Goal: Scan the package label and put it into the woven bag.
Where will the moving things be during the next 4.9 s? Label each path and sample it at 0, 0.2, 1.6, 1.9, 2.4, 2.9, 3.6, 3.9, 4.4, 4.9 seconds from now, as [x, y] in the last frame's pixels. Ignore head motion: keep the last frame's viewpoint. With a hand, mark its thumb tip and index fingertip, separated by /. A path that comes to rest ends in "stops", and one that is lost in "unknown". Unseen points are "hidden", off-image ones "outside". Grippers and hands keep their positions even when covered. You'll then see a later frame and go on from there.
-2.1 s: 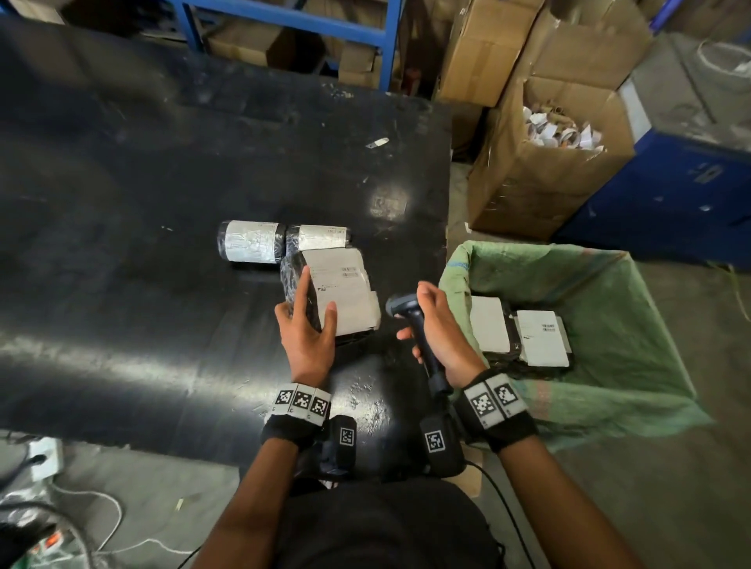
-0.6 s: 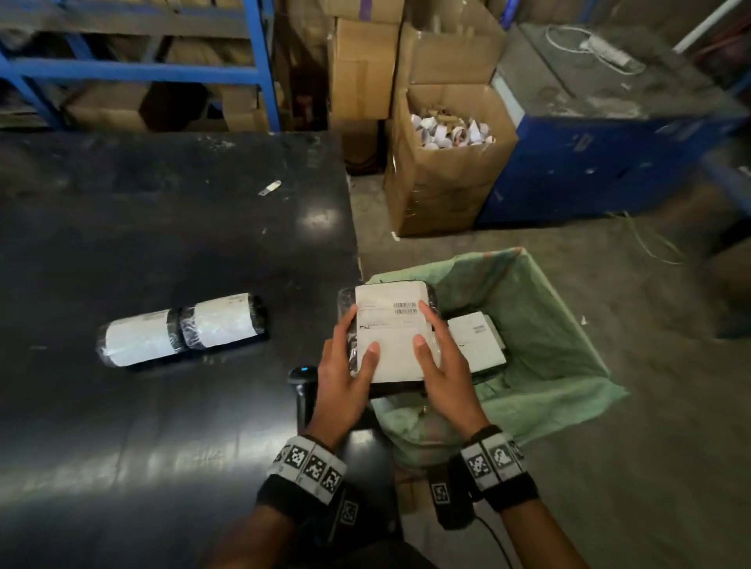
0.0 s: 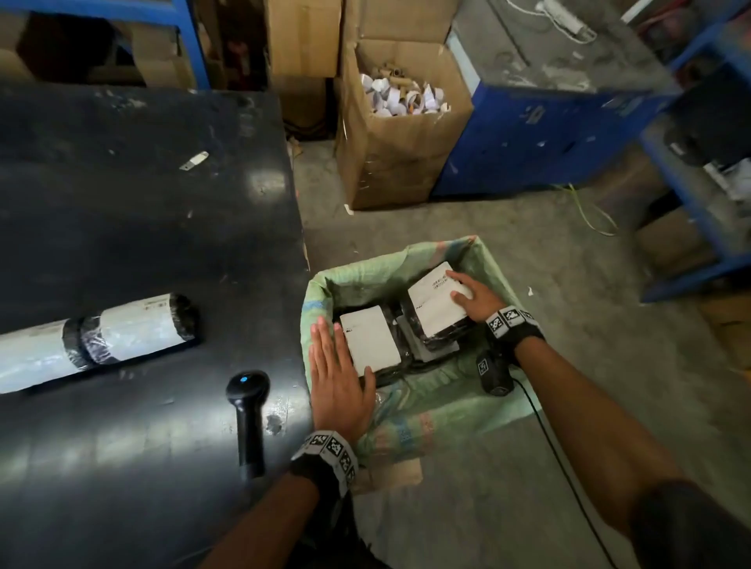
cylindrical black package with white label: [29, 357] [29, 357] [29, 357] [34, 357] outside [65, 428] [84, 426] [62, 457] [86, 460] [269, 423]
black handheld barcode scanner: [249, 417] [249, 417] [249, 417] [244, 419] [217, 413] [177, 446] [225, 422] [248, 420] [224, 426] [227, 423]
left hand: [367, 366]/[335, 326] [366, 369]/[336, 329] [21, 403]/outside [31, 393]/[0, 342] [15, 471]/outside [100, 459]/[11, 449] [114, 453]/[26, 446] [96, 480]/[1, 484] [107, 494]/[16, 478] [258, 465]/[218, 404]
right hand: [452, 294]/[445, 273] [446, 304]/[440, 285] [228, 393]/[263, 367] [236, 391]/[246, 373] [205, 381]/[196, 366] [154, 411]/[132, 384] [198, 387]/[184, 375] [220, 388]/[231, 380] [221, 404]/[237, 352] [302, 456]/[291, 374]

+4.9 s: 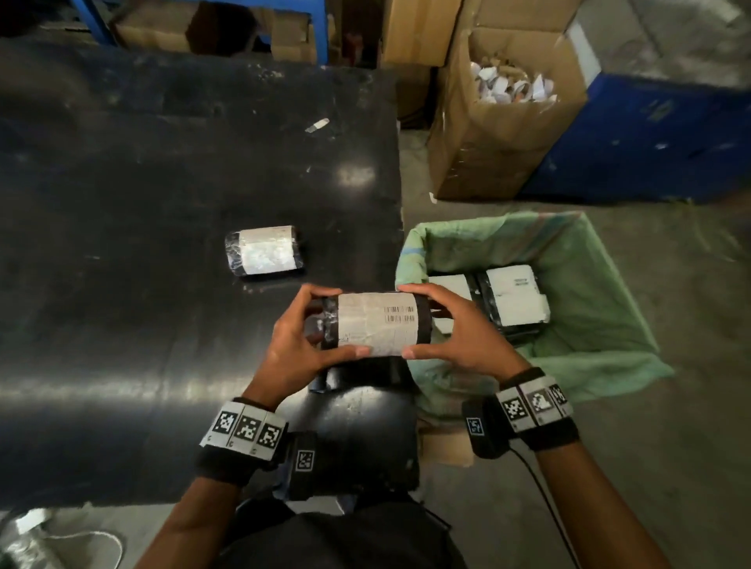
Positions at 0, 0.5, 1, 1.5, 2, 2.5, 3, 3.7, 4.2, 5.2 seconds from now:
cylindrical black package with white label: [377, 324] [485, 267] [453, 276] [459, 272] stops
cylindrical black package with white label: [265, 251] [265, 251] [265, 251] [265, 251] [265, 251] [269, 254] [250, 275] [249, 303] [228, 328] [375, 323]
black handheld barcode scanner: [321, 342] [323, 340] [323, 340] [323, 340] [323, 340] [327, 338] [327, 299] [333, 325] [321, 348] hidden
left hand: [365, 353]/[339, 300] [452, 307]/[420, 266] [436, 316]/[417, 273] [323, 270]/[321, 249] [241, 236]/[221, 210] [258, 280]/[249, 241] [252, 307]/[221, 269] [254, 339]/[217, 302] [239, 364]/[193, 328] [363, 361]/[346, 301]
right hand: [402, 355]/[399, 288] [508, 290]/[500, 245] [470, 293]/[467, 262] [391, 248]/[410, 220] [316, 304]/[335, 298] [323, 312]/[330, 298] [325, 264]/[315, 253] [326, 286]/[319, 274] [317, 310]/[329, 309] [399, 359]/[396, 287]

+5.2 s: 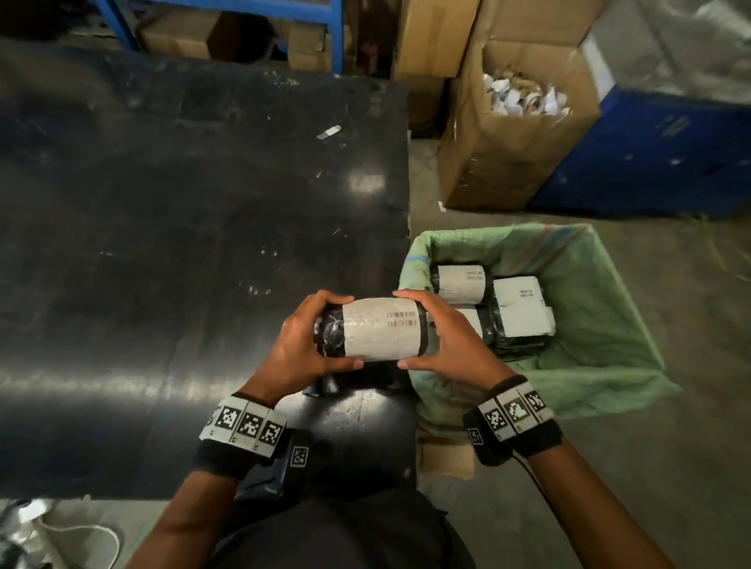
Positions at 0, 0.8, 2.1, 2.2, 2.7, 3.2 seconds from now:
cylindrical black package with white label: [375, 328] [539, 281] [524, 279] stops
black handheld barcode scanner: hidden [318, 346] [318, 346] [318, 346] [321, 322] [327, 239]
left hand: [362, 365]/[348, 305] [450, 318]/[421, 276] [247, 325]/[229, 305] [238, 335]/[225, 313] [247, 344]/[234, 318] [248, 343]/[233, 317]
right hand: [398, 366]/[398, 294] [557, 291]/[555, 260] [318, 310]/[345, 298] [313, 311]/[337, 302] [318, 292]/[331, 282] [321, 210]/[336, 209]

